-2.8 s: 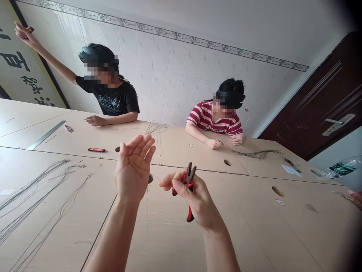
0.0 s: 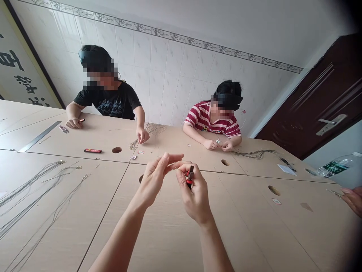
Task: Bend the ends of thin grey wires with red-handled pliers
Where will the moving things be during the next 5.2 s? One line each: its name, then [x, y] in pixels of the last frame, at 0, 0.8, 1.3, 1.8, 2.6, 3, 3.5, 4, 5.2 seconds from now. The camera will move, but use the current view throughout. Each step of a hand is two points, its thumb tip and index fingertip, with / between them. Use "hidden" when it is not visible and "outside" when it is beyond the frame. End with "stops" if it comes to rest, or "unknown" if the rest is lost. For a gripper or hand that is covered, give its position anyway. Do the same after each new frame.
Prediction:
red-handled pliers: [190, 179] [190, 179] [191, 179] [198, 176] [196, 179] [202, 177] [202, 177] [195, 173] [188, 177]
thin grey wire: [163, 178] [163, 186] [146, 189] [115, 183] [182, 169] [185, 171] [187, 183] [184, 195] [175, 163]
left hand: [170, 154]/[183, 157] [161, 148]/[174, 150] [123, 142]/[137, 125] [107, 145]/[116, 126] [181, 167]/[182, 189] [185, 177]/[188, 201] [199, 201]/[195, 230] [201, 203]/[199, 235] [174, 159]/[181, 161]
right hand: [178, 173]/[178, 176] [180, 169]/[178, 177] [180, 170]/[179, 178] [190, 166]/[188, 174] [185, 170]/[184, 177] [191, 167]/[190, 173] [192, 167]/[191, 173] [186, 165]/[185, 172] [180, 169]/[178, 173]

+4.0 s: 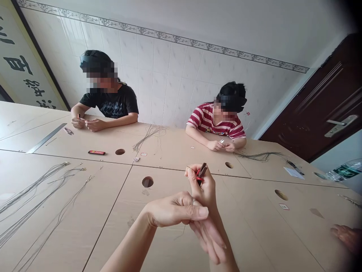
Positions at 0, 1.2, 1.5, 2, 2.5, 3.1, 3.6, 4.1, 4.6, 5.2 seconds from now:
red-handled pliers: [200, 178] [192, 182] stops
thin grey wire: [189, 200] [180, 167] [182, 169] [181, 170] [180, 172] stops
left hand: [207, 211]/[206, 244] [178, 163]/[185, 165] [176, 165]/[180, 174] [177, 169]/[180, 178] [176, 169]/[178, 177] [174, 169]/[176, 177] [175, 170]/[177, 179] [176, 172]/[176, 181] stops
right hand: [190, 169]/[190, 176] [184, 173]/[182, 177] [185, 172]/[185, 177] [185, 174]/[186, 179] [182, 175]/[184, 180] stops

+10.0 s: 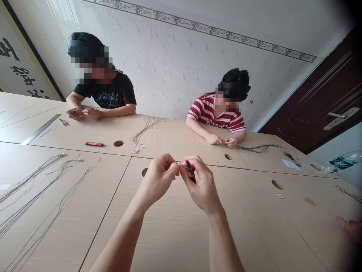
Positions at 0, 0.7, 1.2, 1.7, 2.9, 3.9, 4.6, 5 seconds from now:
red-handled pliers: [191, 172] [189, 173] [188, 175] [186, 173] [193, 172] [192, 177] [187, 178] [186, 179]
thin grey wire: [178, 162] [176, 161] [181, 162] [182, 160] [186, 167] [188, 175] [183, 178] [177, 183]
left hand: [177, 166]/[175, 173] [172, 161]/[172, 168] [176, 157]/[178, 165] [180, 159]/[183, 168] [184, 165]/[190, 169] [189, 171]/[170, 185] [183, 178]/[168, 191] [175, 183]/[173, 194]
right hand: [183, 169]/[182, 170] [192, 169]/[189, 166] [186, 188]/[184, 168] [185, 185]/[182, 170] [190, 183]/[186, 174] [189, 190]/[187, 185] [184, 190]/[183, 187] [184, 191]/[181, 186]

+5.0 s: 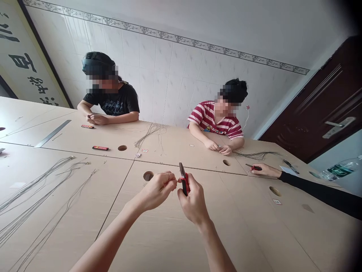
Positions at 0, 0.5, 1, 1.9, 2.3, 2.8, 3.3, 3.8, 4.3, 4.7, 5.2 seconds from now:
red-handled pliers: [184, 180] [185, 182] [186, 180] [178, 183] [178, 182] [177, 181] [176, 182] [174, 184] [179, 184] [181, 185] [180, 188]
thin grey wire: [175, 182] [166, 204] [161, 180] [160, 164] [159, 164] [158, 165] [157, 165] [156, 169] [160, 170] [163, 178] [171, 178]
left hand: [174, 182]/[172, 192] [175, 183]/[170, 198] [166, 161]/[170, 163] [159, 164]/[152, 182] [159, 165]/[152, 180] [158, 166]/[150, 180] [158, 167]/[150, 179] [157, 171]/[150, 182] [154, 174]/[157, 165] [149, 169]/[161, 168] [173, 177]/[170, 183]
right hand: [182, 190]/[179, 186] [182, 192]/[181, 188] [182, 193]/[181, 187] [176, 198]/[174, 192] [175, 195]/[174, 188] [175, 194]/[173, 189] [174, 193]/[172, 188] [173, 195]/[172, 191] [176, 195]/[175, 190] [178, 198]/[177, 193] [178, 199]/[176, 193]

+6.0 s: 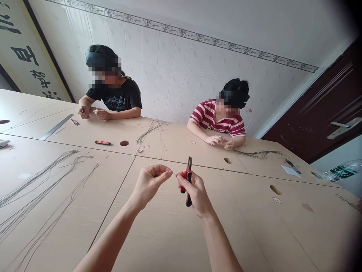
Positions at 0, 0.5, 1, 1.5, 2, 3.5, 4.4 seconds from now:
left hand: [173, 172]/[171, 177] [175, 174]/[176, 178] [174, 180]/[177, 179] [174, 178]/[173, 185] [174, 177]/[172, 184] [175, 177]/[173, 183] [167, 170]/[169, 171]
right hand: [179, 175]/[179, 180] [177, 177]/[178, 183] [178, 180]/[179, 187] stops

